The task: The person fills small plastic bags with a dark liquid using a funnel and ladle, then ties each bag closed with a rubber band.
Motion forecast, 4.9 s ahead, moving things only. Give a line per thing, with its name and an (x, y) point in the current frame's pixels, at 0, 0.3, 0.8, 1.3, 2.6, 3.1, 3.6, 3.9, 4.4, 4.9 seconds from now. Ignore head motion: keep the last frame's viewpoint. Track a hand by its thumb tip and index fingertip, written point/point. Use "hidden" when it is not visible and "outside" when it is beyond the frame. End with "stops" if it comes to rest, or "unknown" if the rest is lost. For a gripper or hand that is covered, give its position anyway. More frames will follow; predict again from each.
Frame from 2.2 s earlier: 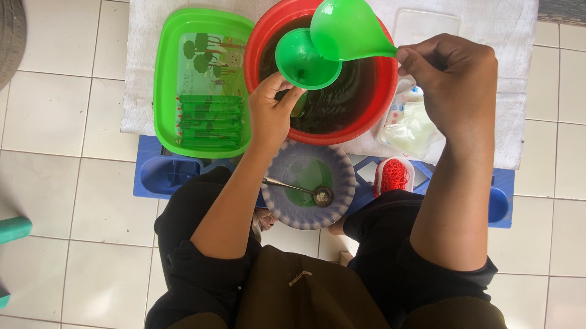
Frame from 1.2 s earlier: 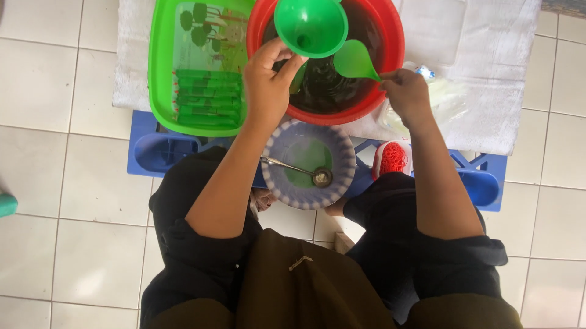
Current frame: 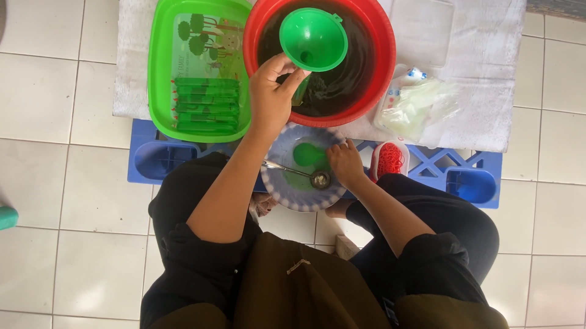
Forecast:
green plastic funnel: (313, 39) (318, 38) (343, 51) (356, 48) (288, 147) (303, 145) stops
slim plastic bag of green liquid: (300, 90) (302, 89) (313, 96) (317, 96) (302, 76) (322, 97) (336, 111) (339, 124) (341, 96) (341, 129)
left hand: (305, 68)/(309, 63) (308, 68)/(311, 59) (322, 78)/(323, 72) (328, 77)/(330, 66) (303, 60)/(311, 56) (332, 77)/(337, 68) (348, 137)/(340, 116) (354, 144)/(349, 132) (346, 118)/(334, 102) (353, 139)/(354, 134)
right hand: (336, 154)/(333, 157) (335, 154)/(334, 154) (347, 80)/(361, 51) (350, 78)/(360, 64) (295, 145)/(297, 139) (328, 86)/(334, 74) (349, 72)/(349, 73) (345, 72)/(345, 74) (357, 64)/(360, 65) (350, 74)/(352, 73)

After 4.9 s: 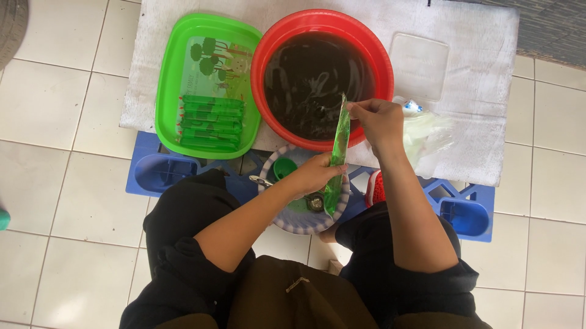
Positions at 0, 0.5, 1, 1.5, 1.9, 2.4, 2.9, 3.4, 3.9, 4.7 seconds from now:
slim plastic bag of green liquid: (338, 157) (331, 119) (321, 131) (326, 132) (330, 136) (322, 167) (318, 157) (312, 160) (315, 179) (312, 156)
left hand: (349, 168)/(350, 163) (314, 124)/(324, 97) (328, 101)/(330, 96) (331, 114)/(337, 108) (339, 113)/(344, 117) (327, 106)/(331, 116) (313, 95)/(318, 106) (308, 99)/(314, 109) (328, 122)/(333, 129) (301, 105)/(308, 113)
right hand: (348, 107)/(351, 106) (346, 107)/(349, 103) (326, 112)/(328, 104) (328, 109)/(333, 110) (365, 126)/(355, 93) (328, 153)/(310, 154) (323, 154)/(316, 156) (334, 138)/(333, 128) (325, 114)/(326, 117) (309, 180)/(322, 168)

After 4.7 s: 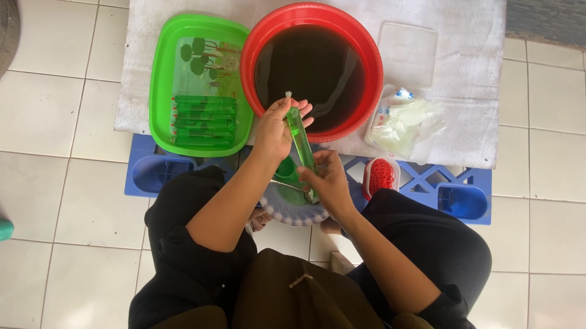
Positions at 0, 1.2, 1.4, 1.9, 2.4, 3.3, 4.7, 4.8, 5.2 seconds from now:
slim plastic bag of green liquid: (301, 146) (293, 146) (291, 145) (295, 150) (296, 153) (302, 162) (292, 185) (279, 167) (230, 96)
red rubber band: hidden hidden hidden hidden (380, 175) (347, 120) (314, 109) (302, 121) (296, 120)
left hand: (288, 96)/(295, 104) (286, 90)/(294, 94) (284, 88)/(293, 89) (292, 91)/(301, 92) (297, 95)/(305, 98) (318, 105)/(324, 108) (282, 111)/(290, 121) (302, 112)/(303, 122) (296, 112)/(297, 124)
right hand: (299, 169)/(312, 157) (386, 172)/(385, 175) (377, 185)/(382, 184) (387, 178)/(389, 178) (380, 172)/(382, 173) (356, 122)/(356, 123) (361, 98)/(356, 110) (320, 134)/(322, 136) (313, 133)/(315, 145)

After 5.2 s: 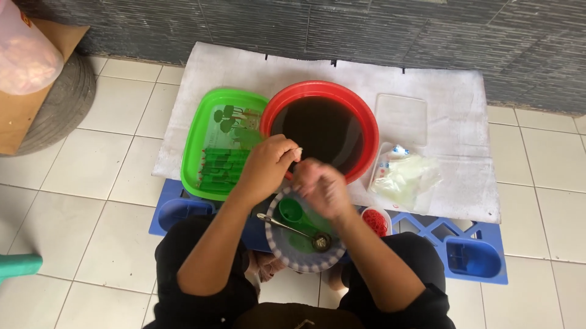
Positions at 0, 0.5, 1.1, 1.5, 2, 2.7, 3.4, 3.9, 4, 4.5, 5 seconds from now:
slim plastic bag of green liquid: (249, 140) (347, 142) (281, 126) (323, 116) (315, 215) (326, 221) (317, 182) (298, 193) (299, 183) (294, 190) (296, 182)
left hand: (297, 153)/(298, 162) (305, 160)/(305, 170) (295, 149)/(298, 160) (306, 152)/(309, 162) (311, 157)/(313, 170) (320, 160)/(322, 169) (301, 158)/(306, 158) (297, 164)/(301, 165) (297, 163)/(301, 165) (296, 160)/(301, 164) (298, 153)/(302, 161)
right hand: (312, 171)/(314, 181) (299, 174)/(302, 184) (327, 161)/(321, 164) (315, 167)/(316, 179) (321, 167)/(327, 167) (321, 161)/(319, 166) (311, 163)/(307, 154) (297, 167)/(295, 168) (297, 166)/(295, 168) (302, 170)/(303, 173) (296, 170)/(292, 168)

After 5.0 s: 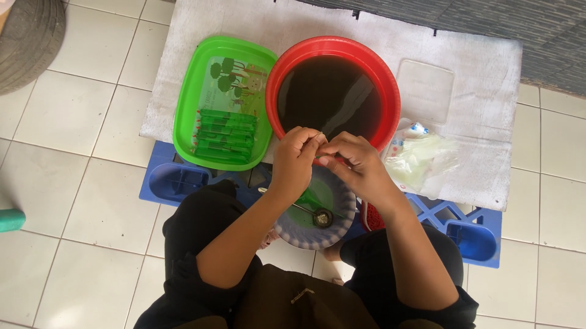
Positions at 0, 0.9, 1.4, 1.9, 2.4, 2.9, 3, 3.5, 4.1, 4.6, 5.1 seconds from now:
slim plastic bag of green liquid: (314, 168) (322, 152) (328, 163) (328, 157) (328, 150) (331, 178) (330, 179) (329, 195) (338, 181) (327, 140) (255, 155)
red rubber band: hidden hidden hidden hidden (337, 143) (346, 147) (344, 147) (349, 153) (337, 128) (303, 109) (242, 108)
left hand: (320, 135)/(325, 145) (316, 133)/(320, 136) (325, 143)/(322, 150) (328, 141)/(324, 146) (335, 142)/(343, 136) (347, 157)/(344, 142) (348, 156)/(343, 143) (353, 160)/(347, 150) (337, 137)/(331, 128) (307, 138)/(313, 112) (243, 162)/(253, 152)
right hand: (319, 158)/(314, 155) (341, 140)/(326, 134) (329, 151)/(328, 145) (334, 147)/(332, 147) (337, 149)/(340, 148) (342, 149)/(348, 150) (342, 149)/(347, 148) (350, 148)/(350, 150) (355, 134)/(350, 127) (331, 168)/(341, 153) (326, 161)/(333, 151)

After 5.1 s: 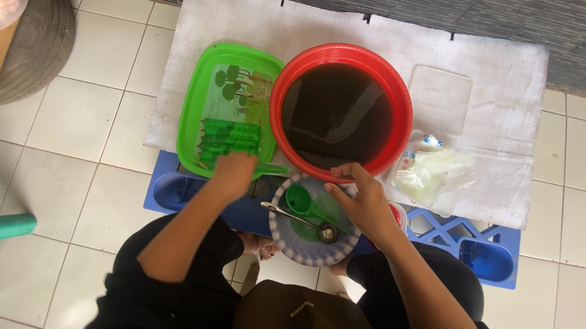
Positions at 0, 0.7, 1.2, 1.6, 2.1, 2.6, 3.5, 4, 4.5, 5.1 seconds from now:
slim plastic bag of green liquid: (256, 168) (246, 123) (249, 122) (237, 116) stops
red rubber band: (242, 123) (204, 116) (205, 113) stops
empty clear plastic bag: hidden hidden hidden hidden hidden hidden (478, 164) (458, 170) (462, 175) (510, 175)
left hand: (244, 176)/(255, 165) (237, 132)/(237, 112) (241, 127)/(237, 104) (330, 151)/(333, 131) (345, 182)/(342, 169) (343, 173)/(345, 161) (346, 184)/(350, 173) (347, 185)/(350, 174) (345, 188)/(349, 174) (343, 182)/(346, 166)
right hand: (326, 186)/(335, 174) (278, 238)/(278, 229) (291, 232)/(291, 224) (327, 219)/(319, 205) (432, 187)/(434, 179) (437, 161)/(440, 159) (485, 165)/(504, 172) (459, 171)/(467, 176) (480, 173)/(479, 196) (547, 187)/(552, 188)

